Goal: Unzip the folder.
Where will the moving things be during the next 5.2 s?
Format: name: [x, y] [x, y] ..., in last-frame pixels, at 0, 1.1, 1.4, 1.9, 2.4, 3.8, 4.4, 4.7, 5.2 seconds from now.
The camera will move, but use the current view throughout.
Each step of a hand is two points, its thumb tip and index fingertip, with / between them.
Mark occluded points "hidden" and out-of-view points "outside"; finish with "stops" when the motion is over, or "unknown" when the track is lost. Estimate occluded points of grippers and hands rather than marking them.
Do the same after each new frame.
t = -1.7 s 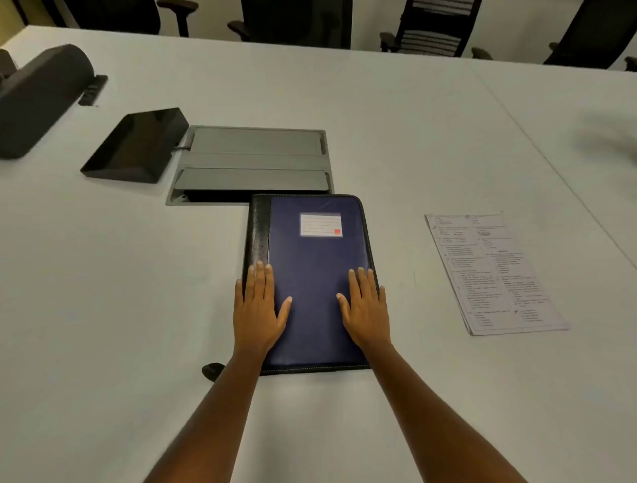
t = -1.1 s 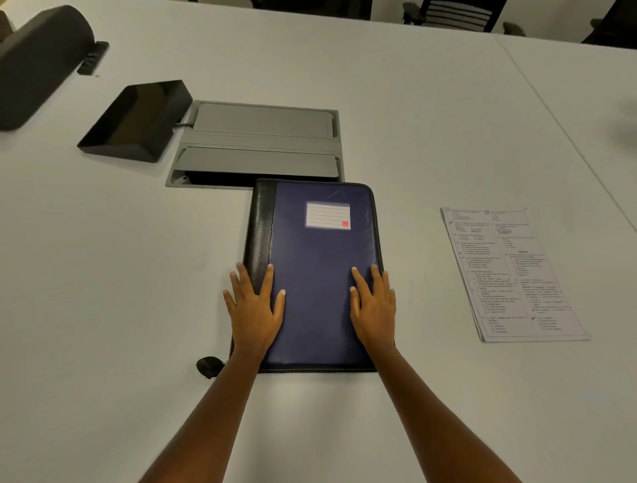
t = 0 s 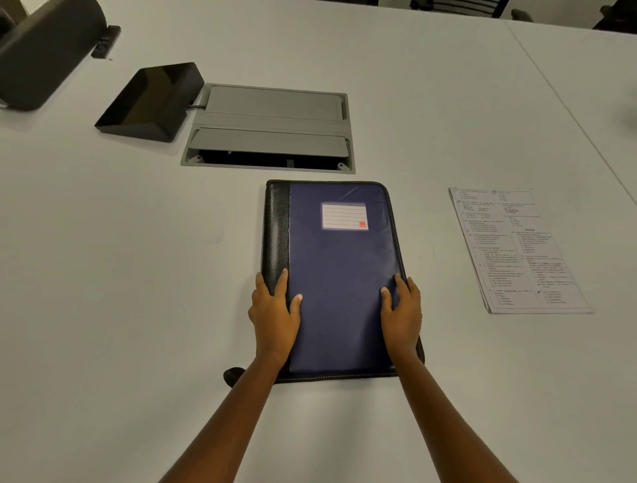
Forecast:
left hand: [296, 292]/[280, 267] [305, 218]/[289, 194] [305, 219]/[290, 195] [305, 227]/[291, 205] [304, 223]/[288, 200] [310, 223]/[289, 197] [311, 225]/[289, 197] [313, 222]/[293, 195] [332, 183]/[329, 181]
right hand: [386, 287]/[399, 274] [317, 187]/[307, 177] [292, 182]/[276, 180] [281, 177]/[280, 181] [310, 174]/[307, 177] [353, 175]/[349, 177] stops

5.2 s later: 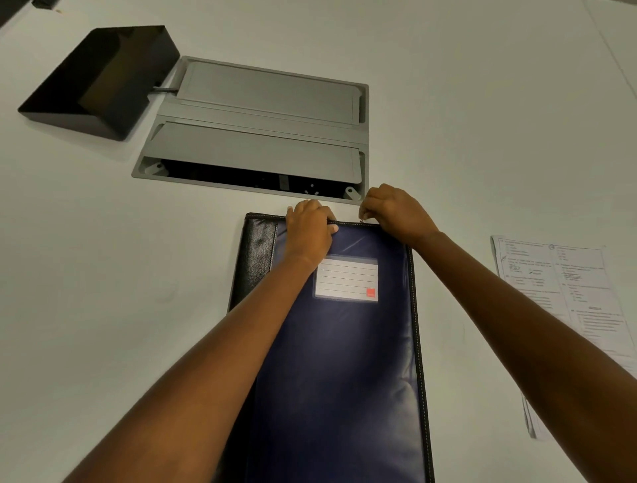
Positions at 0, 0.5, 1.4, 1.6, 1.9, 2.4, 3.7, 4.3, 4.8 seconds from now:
navy blue zippered folder: [324, 349] [322, 349] [318, 354] [316, 360] [316, 359] [317, 361] [318, 373] stops
left hand: [334, 221]/[331, 215] [333, 216]/[330, 216] [340, 244]/[329, 215] [365, 295]/[352, 258] [373, 317]/[363, 280] [370, 315]/[363, 278] [394, 403]/[382, 354] [393, 402]/[382, 354] [395, 415]/[386, 364]
right hand: [371, 214]/[364, 212] [363, 210]/[357, 211] [420, 256]/[412, 254] [418, 256]/[410, 254] [426, 265]/[412, 261] [430, 306]/[419, 304] [434, 356]/[424, 351] [441, 403]/[432, 403] [439, 422]/[432, 414]

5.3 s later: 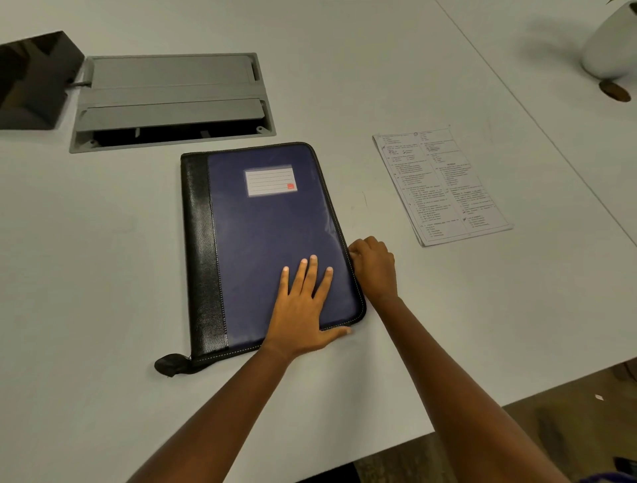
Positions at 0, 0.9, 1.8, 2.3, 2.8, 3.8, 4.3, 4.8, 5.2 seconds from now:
navy blue zippered folder: [265, 246] [263, 230] [266, 226] stops
left hand: [350, 326]/[329, 264] [352, 292]/[334, 235] [271, 325]/[235, 268] [275, 321]/[237, 269] [283, 315]/[248, 279] [281, 318]/[264, 297] [286, 318]/[269, 292] [247, 315]/[238, 268] [235, 331]/[214, 271]
right hand: [358, 249]/[354, 251] [385, 287]/[380, 286] [367, 294]/[369, 292] [341, 311]/[340, 316] [325, 318]/[325, 320] [325, 310]/[324, 309] [294, 318]/[292, 319] [291, 318]/[294, 313] [284, 321]/[285, 319]

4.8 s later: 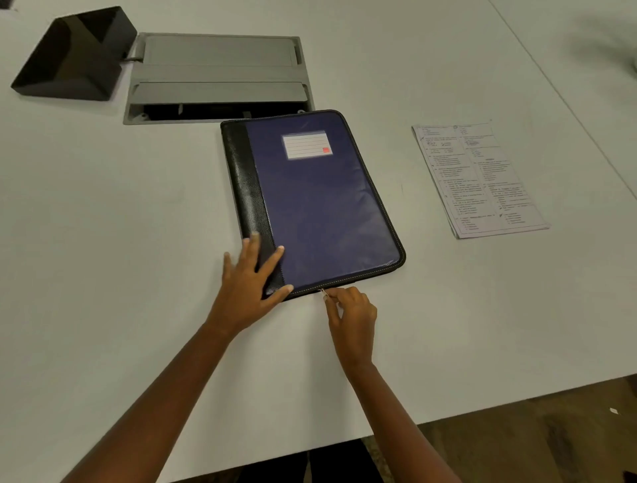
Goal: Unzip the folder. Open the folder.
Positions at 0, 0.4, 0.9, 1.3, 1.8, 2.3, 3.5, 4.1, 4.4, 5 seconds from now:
navy blue zippered folder: [307, 201] [306, 202] [306, 203] [306, 203] [305, 202] [311, 200] [312, 183] [263, 197] [224, 204] [217, 215]
left hand: [293, 286]/[280, 243] [275, 303]/[258, 244] [261, 287]/[257, 245] [261, 285]/[257, 247] [276, 280]/[256, 247] [299, 257]/[267, 230] [318, 170]/[290, 148] [157, 90]/[169, 61] [56, 133]/[52, 98] [160, 241]/[133, 209]
right hand: [328, 295]/[330, 291] [321, 297]/[321, 296] [285, 317]/[285, 310] [249, 336]/[250, 325] [323, 277]/[330, 294] [383, 232]/[396, 226] [368, 175]/[372, 181] [279, 208]/[279, 197] [318, 240]/[326, 223] [328, 253]/[340, 229]

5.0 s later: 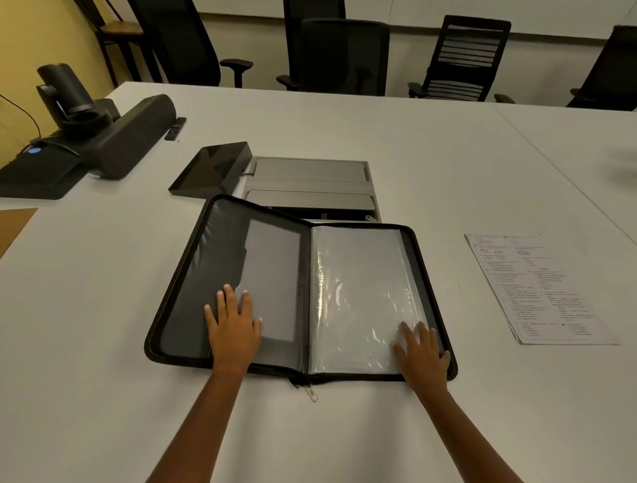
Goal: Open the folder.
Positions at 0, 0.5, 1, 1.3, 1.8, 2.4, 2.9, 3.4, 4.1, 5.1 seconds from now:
navy blue zippered folder: [305, 297] [306, 298] [302, 297] [297, 298] [299, 297] [298, 300] [302, 291] [317, 282] [321, 284] [341, 269]
left hand: [260, 314]/[244, 286] [269, 329]/[251, 336] [274, 331]/[261, 342] [258, 334]/[238, 329] [262, 359]/[228, 361] [251, 365]/[222, 359] [234, 333]/[208, 318] [244, 296]/[224, 272] [277, 337]/[256, 317] [299, 314]/[284, 295]
right hand: [394, 342]/[404, 320] [402, 341]/[412, 317] [413, 353]/[425, 330] [401, 367]/[417, 343] [414, 284]/[420, 266] [420, 256]/[416, 247] [436, 274]/[432, 265] [455, 310]/[457, 306] [435, 315]/[448, 310] [443, 354]/[455, 341]

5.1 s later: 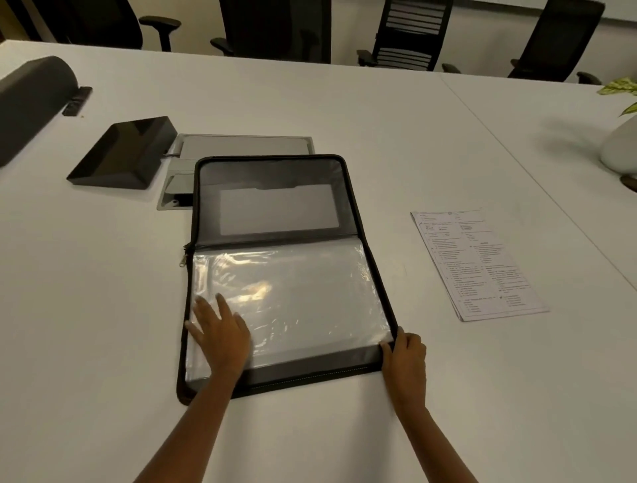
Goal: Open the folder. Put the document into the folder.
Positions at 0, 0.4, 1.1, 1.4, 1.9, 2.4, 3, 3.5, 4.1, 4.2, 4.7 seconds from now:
printed paper document: [475, 263] [475, 263] [475, 263] [477, 263] [475, 264] [475, 262] [476, 264] [464, 280] [456, 267] [466, 248] [489, 260]
left hand: [232, 317]/[215, 297] [317, 328]/[300, 302] [458, 308]/[443, 293] [459, 299]/[452, 294] [462, 295]/[456, 297] [470, 288]/[449, 284] [464, 294]/[455, 282] [435, 309]/[438, 304] [430, 281]/[425, 267] [442, 267]/[439, 252] [458, 253]/[458, 241]
right hand: [388, 343]/[400, 327] [400, 342]/[405, 329] [481, 309]/[479, 293] [482, 305]/[478, 297] [483, 303]/[478, 295] [484, 302]/[479, 298] [493, 305]/[483, 298] [516, 309]/[508, 310] [509, 312]/[511, 295] [514, 300]/[521, 283] [535, 284]/[549, 275]

